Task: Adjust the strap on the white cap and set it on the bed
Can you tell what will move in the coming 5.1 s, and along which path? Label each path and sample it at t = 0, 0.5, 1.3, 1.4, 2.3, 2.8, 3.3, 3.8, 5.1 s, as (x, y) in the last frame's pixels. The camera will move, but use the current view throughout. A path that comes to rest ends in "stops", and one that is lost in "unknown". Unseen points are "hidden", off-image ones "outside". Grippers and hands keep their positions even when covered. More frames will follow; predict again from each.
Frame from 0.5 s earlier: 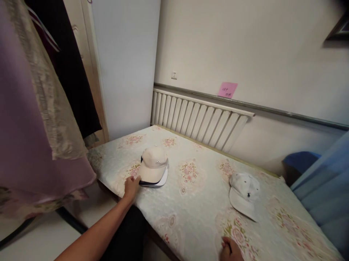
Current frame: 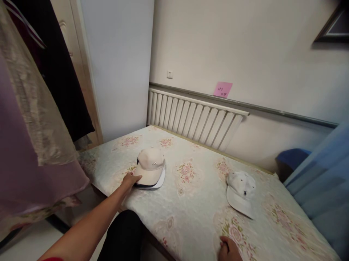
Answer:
beige baseball cap: hidden hidden (187, 188) (191, 192) (192, 203) (193, 206) (192, 207) stops

